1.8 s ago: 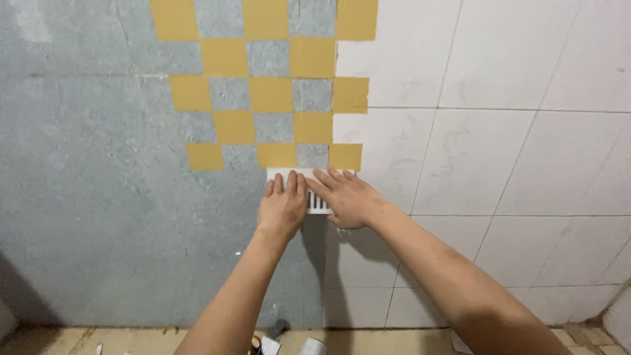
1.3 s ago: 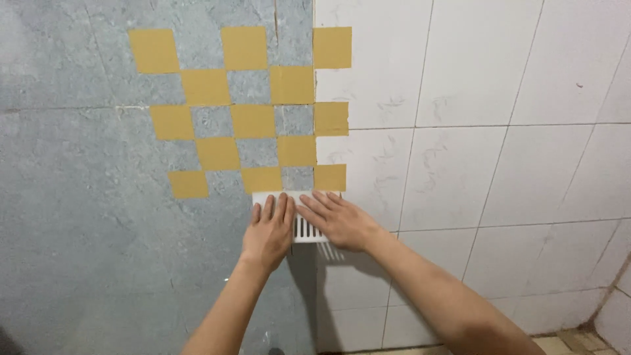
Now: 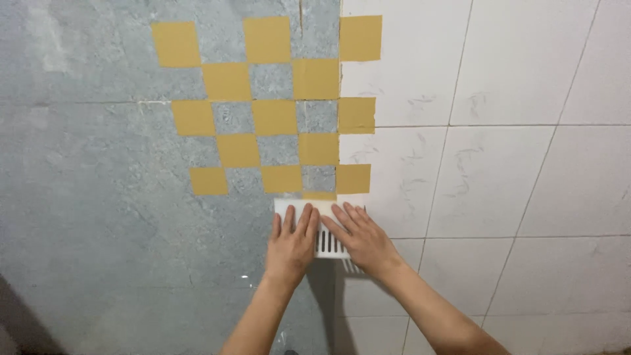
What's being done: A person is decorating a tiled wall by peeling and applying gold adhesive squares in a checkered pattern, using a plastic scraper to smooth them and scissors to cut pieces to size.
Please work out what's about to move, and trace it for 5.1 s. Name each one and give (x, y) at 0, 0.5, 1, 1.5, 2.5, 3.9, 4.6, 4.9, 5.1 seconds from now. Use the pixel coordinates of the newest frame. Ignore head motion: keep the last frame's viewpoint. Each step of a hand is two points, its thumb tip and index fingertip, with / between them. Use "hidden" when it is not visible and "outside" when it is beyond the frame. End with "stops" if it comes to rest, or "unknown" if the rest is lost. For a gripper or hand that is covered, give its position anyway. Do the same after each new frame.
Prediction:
white slotted plastic scraper: (320, 227) (319, 228) (324, 204) (324, 194) (313, 183) (323, 188) (329, 199) (328, 193) (324, 192)
left hand: (307, 236)/(316, 210) (306, 237)/(313, 212) (307, 199)/(318, 189) (307, 194)/(315, 177) (296, 184)/(298, 167) (315, 193)/(313, 174) (320, 189)/(318, 175) (319, 196)/(317, 184) (314, 197)/(314, 184)
right hand: (346, 232)/(323, 216) (348, 235)/(323, 219) (351, 216)/(349, 206) (345, 204)/(360, 203) (334, 235)/(335, 241) (336, 235)/(336, 245) (338, 239)/(338, 251) stops

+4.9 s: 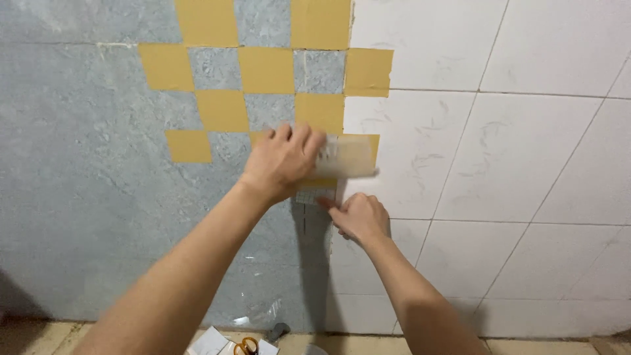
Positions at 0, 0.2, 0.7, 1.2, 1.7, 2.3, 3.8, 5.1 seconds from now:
white slotted plastic scraper: (326, 157) (322, 156) (321, 169) (316, 156) (311, 168) (313, 157) (317, 168) (322, 172)
white grid-printed backing paper: (314, 196) (311, 201) (311, 201) (311, 202) (310, 203) (312, 203) (307, 210) (307, 210)
left hand: (316, 160)/(314, 145) (310, 160)/(311, 145) (299, 160)/(304, 140) (306, 157)/(304, 144) (303, 163)/(300, 141) (302, 167)/(302, 146) (304, 154)/(300, 147) (299, 153)/(302, 155)
right hand: (334, 211)/(336, 227) (336, 209)/(337, 227) (335, 208)/(336, 226) (335, 208)/(337, 225) (328, 200)/(336, 223) (329, 201)/(339, 224) (341, 173)/(348, 155) (342, 178)/(353, 167)

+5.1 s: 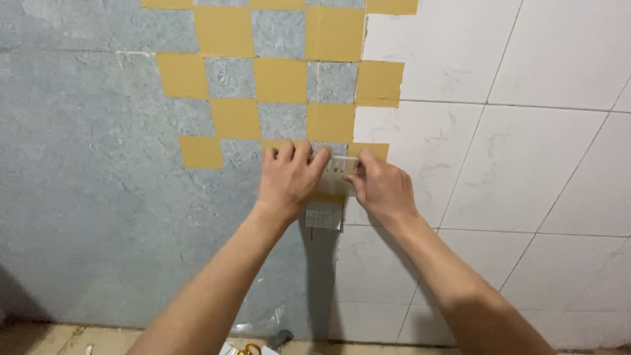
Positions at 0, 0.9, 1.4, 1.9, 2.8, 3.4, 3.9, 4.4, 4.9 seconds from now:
white slotted plastic scraper: (333, 176) (321, 169) (326, 170) (326, 170) (327, 200) (325, 212) (325, 227) (326, 227) (326, 215)
white grid-printed backing paper: (324, 216) (324, 216) (327, 209) (331, 245) hidden hidden hidden hidden hidden
left hand: (313, 157)/(316, 159) (324, 212)/(333, 187) (319, 266)/(327, 218) (314, 271)/(321, 254) (313, 206)/(318, 182) (310, 220)/(316, 198) (312, 238)/(313, 214) (312, 230)/(317, 209) (311, 222)/(318, 198)
right hand: (352, 182)/(363, 171) (345, 172)/(345, 162) (345, 174)/(347, 164) (343, 176)/(347, 170) (334, 221)/(325, 194) (339, 233)/(326, 202) (335, 238)/(325, 212) (336, 240)/(326, 213) (331, 229)/(327, 201)

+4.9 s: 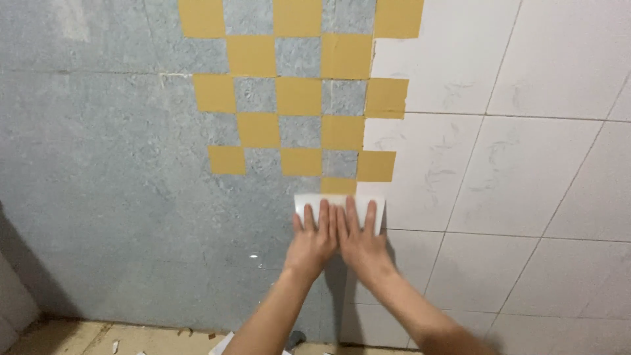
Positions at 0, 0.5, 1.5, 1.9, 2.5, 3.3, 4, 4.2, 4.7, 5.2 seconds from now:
white slotted plastic scraper: (339, 220) (340, 207) (336, 207) (336, 218) (341, 217) (341, 220) (341, 221) (340, 222) (339, 233) (339, 242)
left hand: (325, 225)/(331, 204) (329, 218)/(332, 193) (324, 215)/(336, 190) (325, 232)/(333, 202) (330, 226)/(339, 201) (329, 231)/(339, 206) (328, 231)/(338, 211) (329, 231)/(337, 211) (326, 243)/(336, 222) (326, 254)/(333, 229)
right hand: (344, 233)/(339, 206) (354, 220)/(341, 194) (359, 226)/(339, 202) (350, 243)/(342, 213) (357, 239)/(343, 204) (356, 242)/(344, 210) (355, 240)/(345, 208) (354, 239)/(344, 208) (351, 255)/(343, 220) (351, 258)/(344, 226)

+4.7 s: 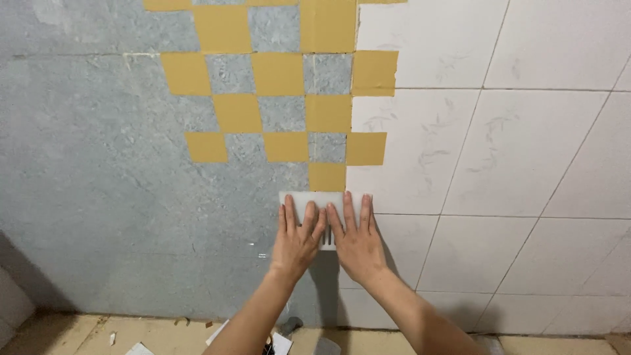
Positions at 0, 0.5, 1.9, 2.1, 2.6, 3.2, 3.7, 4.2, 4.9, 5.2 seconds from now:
white slotted plastic scraper: (326, 219) (327, 228) (283, 168) (260, 157) (237, 143) (335, 142) (290, 57) (314, 13) (364, 29) (345, 11)
left hand: (314, 230)/(323, 209) (314, 241)/(321, 215) (286, 195)/(275, 188) (267, 188)/(258, 181) (246, 169)/(232, 164) (320, 148)/(330, 129) (304, 101)/(280, 79) (319, 57)/(293, 31) (343, 62)/(327, 37) (333, 54)/(309, 17)
right hand: (340, 241)/(330, 206) (340, 244)/(331, 212) (330, 192)/(354, 143) (334, 189)/(358, 146) (342, 189)/(360, 152) (330, 183)/(348, 160) (384, 121)/(396, 98) (379, 105)/(386, 70) (378, 110)/(398, 84) (377, 114)/(398, 62)

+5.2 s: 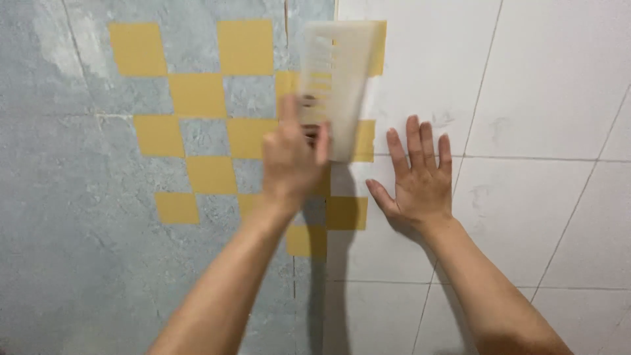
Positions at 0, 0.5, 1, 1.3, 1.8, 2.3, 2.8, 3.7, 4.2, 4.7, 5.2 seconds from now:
white slotted plastic scraper: (335, 91) (331, 75) (348, 78) (349, 75) (350, 171) (344, 290) (327, 274) (319, 287) (244, 78) (318, 96) (327, 92)
left hand: (325, 126)/(303, 95) (312, 103)/(339, 61) (326, 116)/(350, 68) (328, 87)/(356, 54) (339, 186)/(354, 160) (324, 298)/(343, 273) (311, 286)/(324, 261) (307, 307)/(313, 276) (239, 113)/(192, 40) (300, 117)/(343, 81) (305, 110)/(332, 83)
right hand: (369, 181)/(387, 134) (379, 125)/(373, 51) (367, 112)/(372, 56) (374, 109)/(374, 45) (369, 184)/(368, 149) (366, 308)/(351, 263) (342, 299)/(326, 256) (333, 314)/(314, 264) (347, 129)/(343, 64) (353, 102)/(400, 26) (361, 125)/(340, 63)

